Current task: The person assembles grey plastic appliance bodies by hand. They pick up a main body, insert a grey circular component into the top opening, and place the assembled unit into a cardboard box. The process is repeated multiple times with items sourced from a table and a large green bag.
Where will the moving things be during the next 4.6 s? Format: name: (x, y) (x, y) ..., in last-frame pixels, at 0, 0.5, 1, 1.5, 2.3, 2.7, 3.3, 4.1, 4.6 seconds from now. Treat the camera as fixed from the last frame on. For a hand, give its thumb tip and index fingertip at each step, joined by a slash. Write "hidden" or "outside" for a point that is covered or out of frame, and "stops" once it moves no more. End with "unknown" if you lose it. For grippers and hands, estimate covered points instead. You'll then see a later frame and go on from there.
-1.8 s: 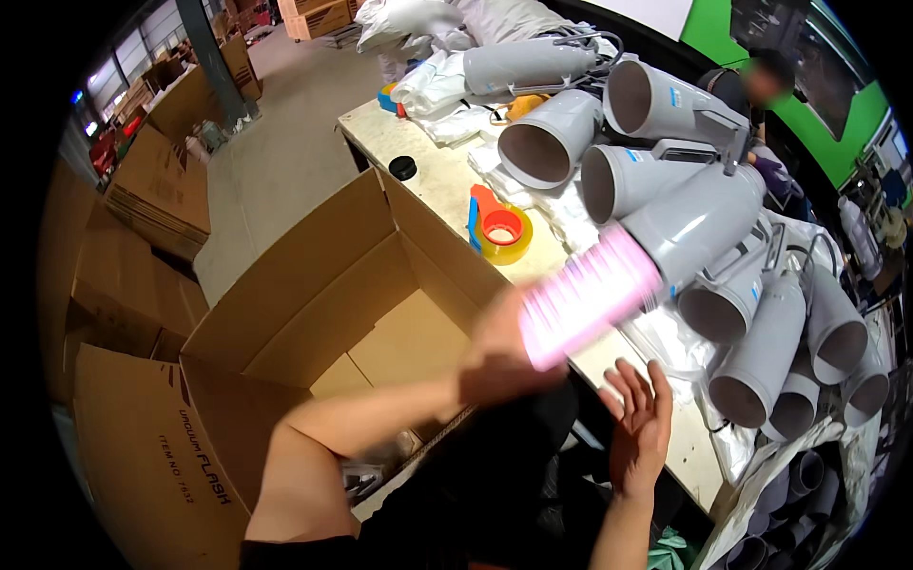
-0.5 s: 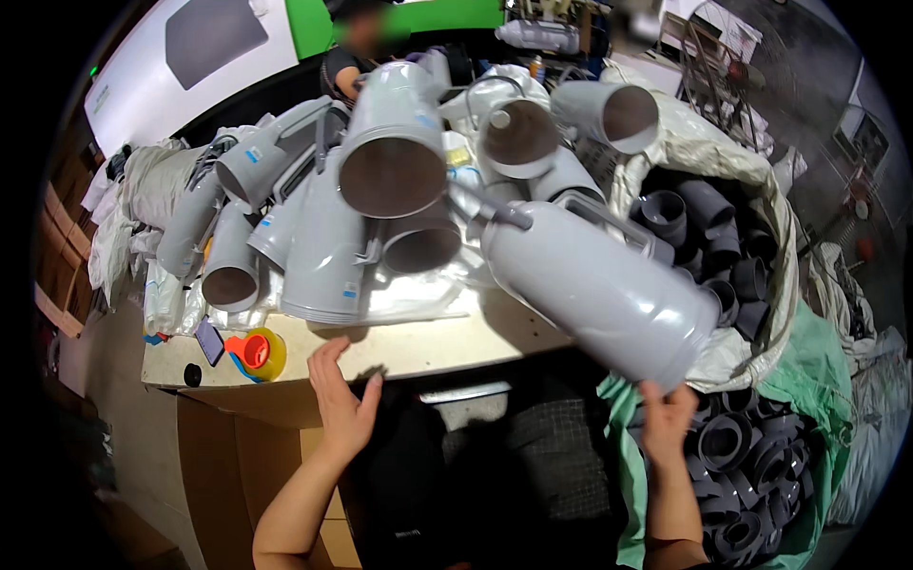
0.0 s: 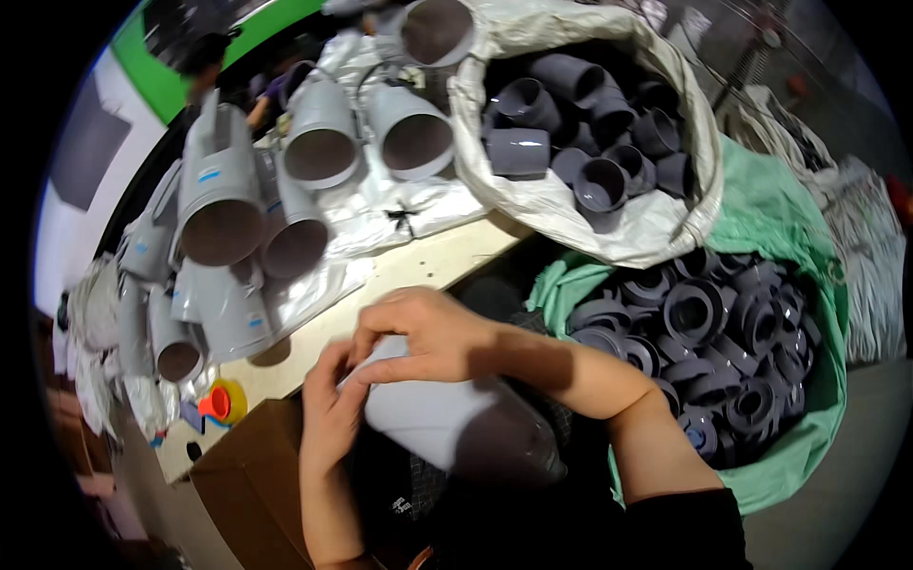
light grey flask body: (449, 416) (374, 376) (379, 383) (363, 413) (357, 439) (335, 438) (368, 427) (432, 402) (436, 397)
dark grey cup lid: (601, 192) (587, 193) (437, 318) hidden hidden hidden hidden hidden hidden
dark grey round flask base: hidden hidden hidden (584, 318) (320, 323) (328, 349) (346, 332) (505, 324) (506, 315)
left hand: (364, 372)/(365, 343) (278, 433)/(283, 416) (295, 420)/(312, 410) (239, 417)/(263, 429) (299, 368)/(279, 293) (330, 394)/(274, 341) (330, 325)/(318, 331) (315, 295)/(313, 297) (290, 279)/(296, 288)
right hand: (374, 382)/(369, 353) (587, 221)/(611, 183) (524, 332)/(488, 254) (581, 333)/(588, 319) (367, 305)/(355, 244) (382, 345)/(382, 274) (366, 372)/(350, 311) (517, 233)/(503, 260) (364, 336)/(360, 336)

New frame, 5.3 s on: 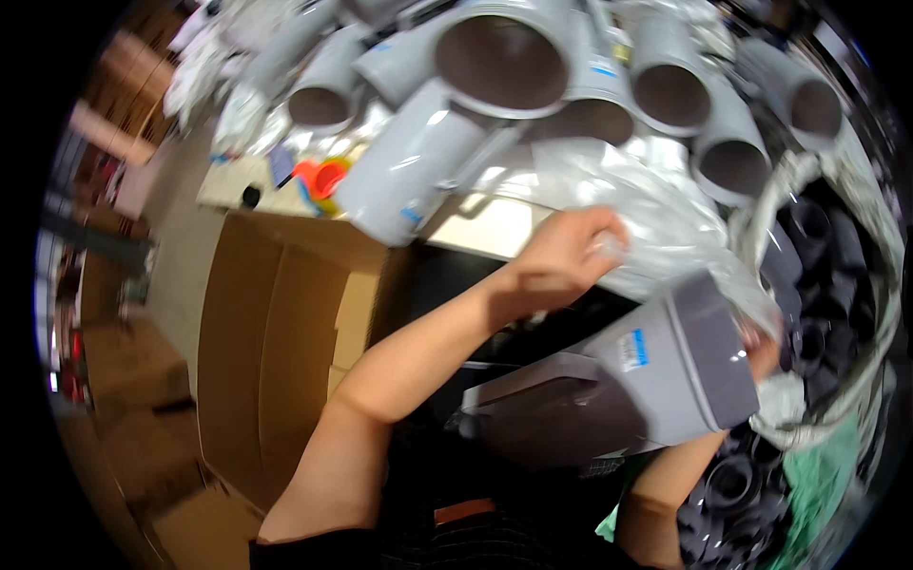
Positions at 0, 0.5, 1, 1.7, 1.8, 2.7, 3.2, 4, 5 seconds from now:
light grey flask body: (599, 395) (514, 319) (290, 409) hidden hidden hidden hidden hidden hidden
light grey flask body: (505, 50) (505, 50) (505, 50) (500, 51) (506, 72) (547, 220) (515, 251) (595, 376) (531, 420)
dark grey cup lid: (775, 359) (775, 359) (775, 359) (775, 359) (775, 359) (772, 354) (725, 333) hidden hidden
dark grey round flask base: (713, 349) (544, 170) hidden hidden hidden hidden hidden hidden hidden
clear plastic bag: (649, 228) (523, 279) (290, 398) hidden hidden hidden hidden hidden hidden
left hand: (624, 258)/(610, 254) (453, 486)/(460, 476) (295, 470)/(296, 462) (361, 325)/(349, 291) (382, 313)/(374, 282) (390, 231)/(409, 199) (368, 252)/(382, 226) (574, 296)/(542, 300) (600, 381)/(594, 239)
right hand: (745, 305)/(749, 297) (530, 413)/(549, 368) (436, 419)/(426, 392) (561, 74)/(553, 29) (562, 102)/(551, 50) (767, 367)/(781, 358) (752, 344)/(720, 313) (693, 425)/(718, 410) (706, 402)/(723, 298)

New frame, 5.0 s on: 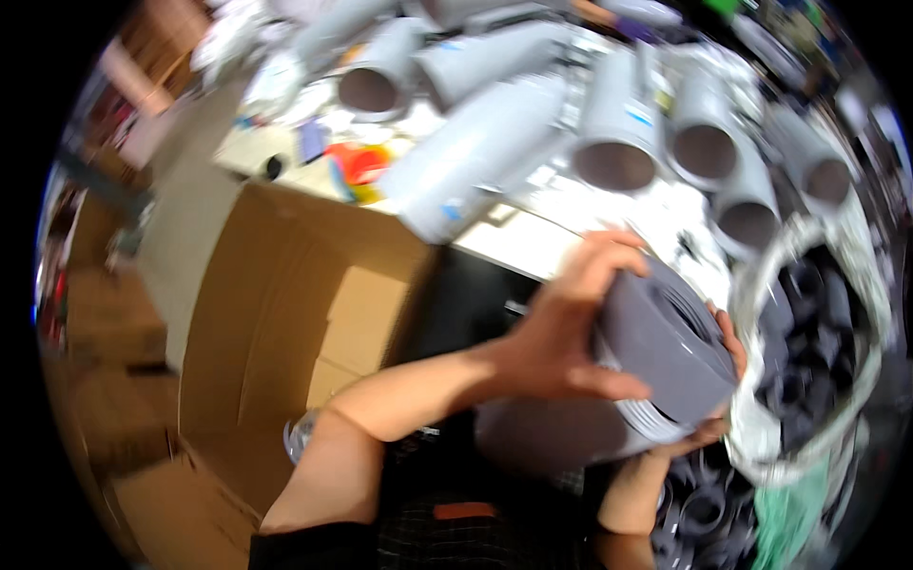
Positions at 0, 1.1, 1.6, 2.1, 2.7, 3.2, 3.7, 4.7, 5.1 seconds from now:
light grey flask body: (564, 427) (610, 400) (600, 456) (604, 426) (615, 398) (571, 419) (592, 400) (353, 371) (352, 408)
light grey flask body: (471, 157) (471, 157) (471, 157) (471, 157) (471, 157) (471, 157) (471, 157) (471, 157) (506, 173)
dark grey round flask base: (668, 342) (686, 340) (692, 477) (698, 432) (706, 389) (674, 409) (682, 346) hidden hidden
clear plastic bag: hidden hidden hidden (581, 208) (581, 206) (594, 240) (699, 314) (352, 361) (353, 405)
left hand: (633, 395)/(651, 270) (682, 262)/(664, 297) (588, 329)/(583, 346) (576, 231)/(572, 230) (548, 172)/(548, 179) (623, 299)/(619, 311) (638, 321)/(640, 308) (324, 369)/(341, 385) (323, 359)/(312, 349)
right hand: (721, 418)/(734, 334) (659, 369)/(704, 349) (764, 462)/(737, 459) (764, 402)/(741, 405) (636, 310)/(609, 311) (662, 318)/(651, 303) (743, 408)/(745, 392) (530, 221)/(528, 180) (584, 164)/(581, 156)

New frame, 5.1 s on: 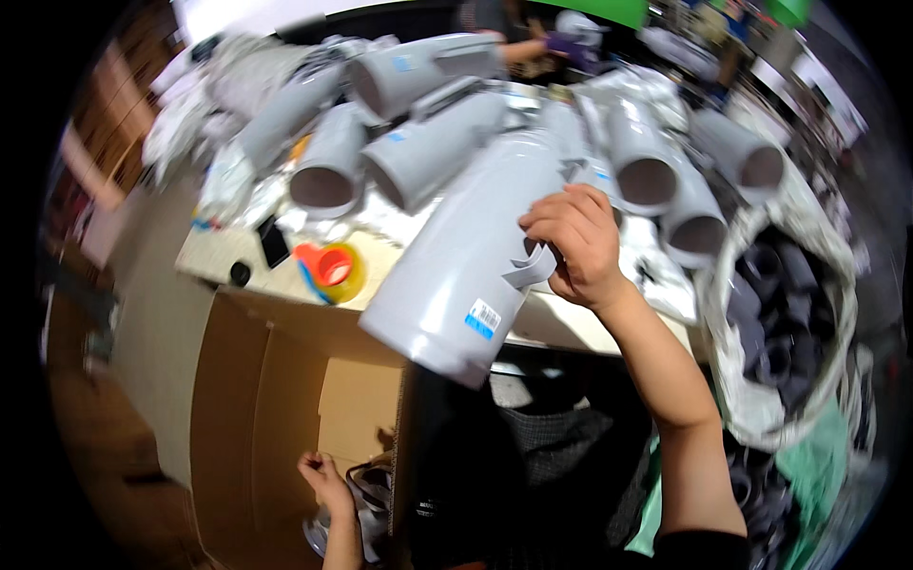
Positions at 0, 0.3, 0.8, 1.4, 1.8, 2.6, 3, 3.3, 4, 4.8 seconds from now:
light grey flask body: (468, 259) (537, 368) (489, 396) (505, 323) (559, 413) (592, 452) (573, 482) (585, 454) (604, 456) (613, 434)
dark grey cup lid: (736, 289) (736, 289) (729, 282) (742, 332) hidden hidden hidden hidden hidden hidden
dark grey round flask base: hidden hidden hidden hidden hidden (665, 349) (645, 371) (634, 354) (696, 414) (694, 390)
left hand: (330, 459)/(315, 452) (519, 461)/(416, 334) (407, 338)/(419, 326) (394, 310)/(408, 295) (562, 343)/(527, 349) (655, 408)/(635, 291) (636, 434)/(637, 341) (617, 406)/(619, 340) (532, 357)/(532, 370) (536, 287)/(530, 289)
right hand: (538, 239)/(534, 234) (563, 321)/(557, 309) (729, 303)/(742, 272) (728, 359)/(750, 302) (617, 484)/(617, 460) (732, 393)/(714, 311) (668, 440)/(704, 341) (617, 407)/(676, 344) (751, 407)/(733, 403) (720, 334)/(696, 325)

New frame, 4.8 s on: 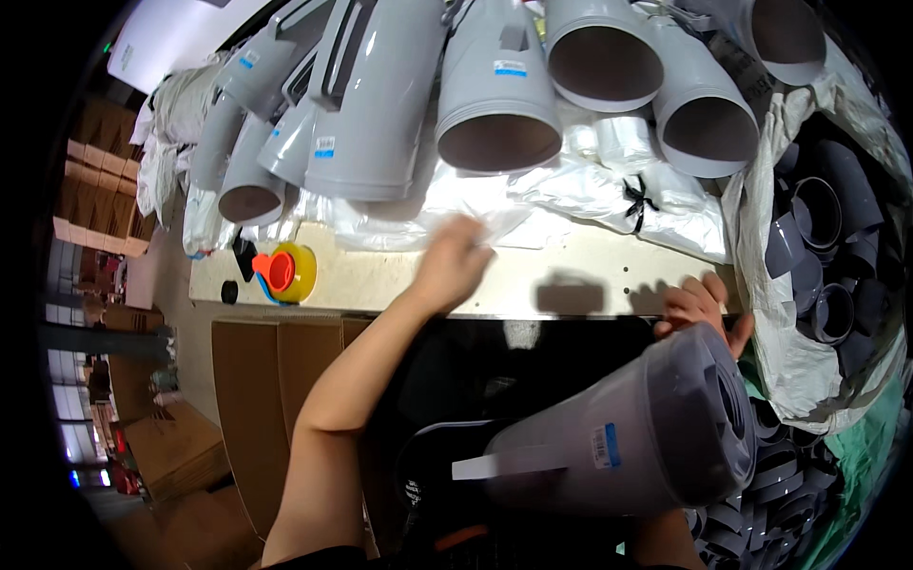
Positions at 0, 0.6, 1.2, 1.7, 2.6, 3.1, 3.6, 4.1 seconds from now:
light grey flask body: (585, 449) (574, 442) (557, 435) (541, 445) (359, 390) (376, 404) (359, 424) (359, 424)
light grey flask body: (498, 88) (498, 88) (498, 88) (498, 88) (498, 88) (498, 88) (622, 165) (607, 495)
dark grey round flask base: (702, 413) (690, 400) (662, 382) (662, 415) hidden hidden hidden hidden
clear plastic bag: (464, 211) (487, 214) (490, 239) (503, 259) (312, 396) (363, 405) (365, 418) (365, 418)
left hand: (492, 246)/(489, 248) (471, 204)/(465, 206) (518, 265)/(529, 285) (535, 327)/(537, 347) (484, 525)/(489, 516) (356, 406)/(372, 414) (307, 372)/(288, 358) (578, 414)/(574, 350)
right hand: (758, 324)/(721, 304) (584, 336)/(555, 336) (549, 306)/(549, 289) (675, 361)/(658, 348) (423, 471)/(414, 422) (523, 227)/(559, 193) (711, 282)/(759, 245) (738, 309)/(766, 269)

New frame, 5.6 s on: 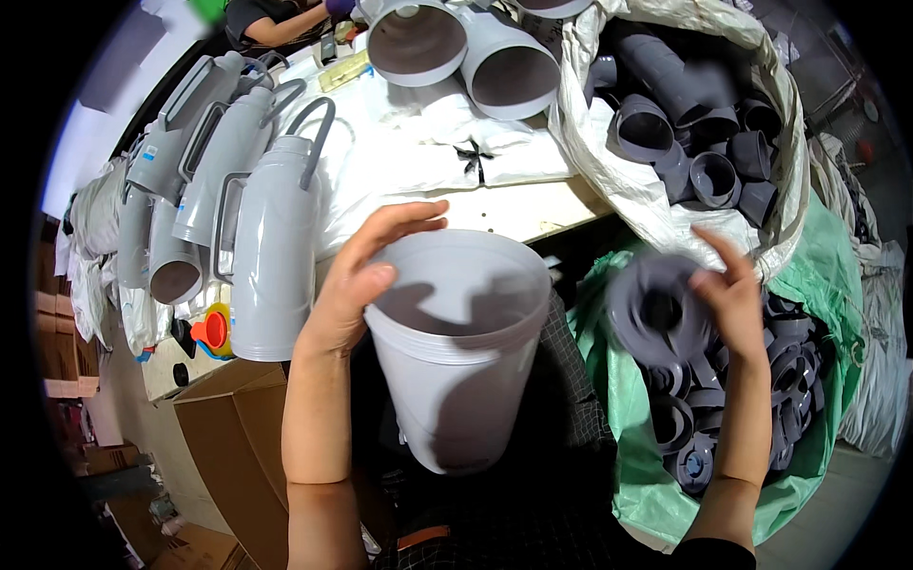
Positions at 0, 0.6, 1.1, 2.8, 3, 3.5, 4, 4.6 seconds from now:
light grey flask body: (456, 349) (430, 426) (419, 432) (488, 382) (483, 379) (474, 380) (513, 365) (341, 353)
dark grey round flask base: (660, 309) (434, 288) (452, 301) (590, 308) (580, 305) (577, 311) (601, 280) (261, 236)
clear plastic bag: hidden hidden hidden (337, 208) (337, 209) (366, 231) (435, 204) (326, 321)
left hand: (385, 273)/(428, 205) (420, 345)/(366, 240) (455, 329)/(404, 272) (340, 248)/(319, 231) (317, 235)/(311, 223) (413, 279)/(420, 279) (449, 303)/(439, 295) (465, 502)/(466, 485)
right hand: (696, 270)/(688, 236) (519, 325)/(500, 219) (443, 342)/(470, 250) (431, 271)/(432, 268) (428, 272)/(430, 270) (438, 281)/(442, 272) (613, 204)/(610, 196) (403, 440)/(390, 414)

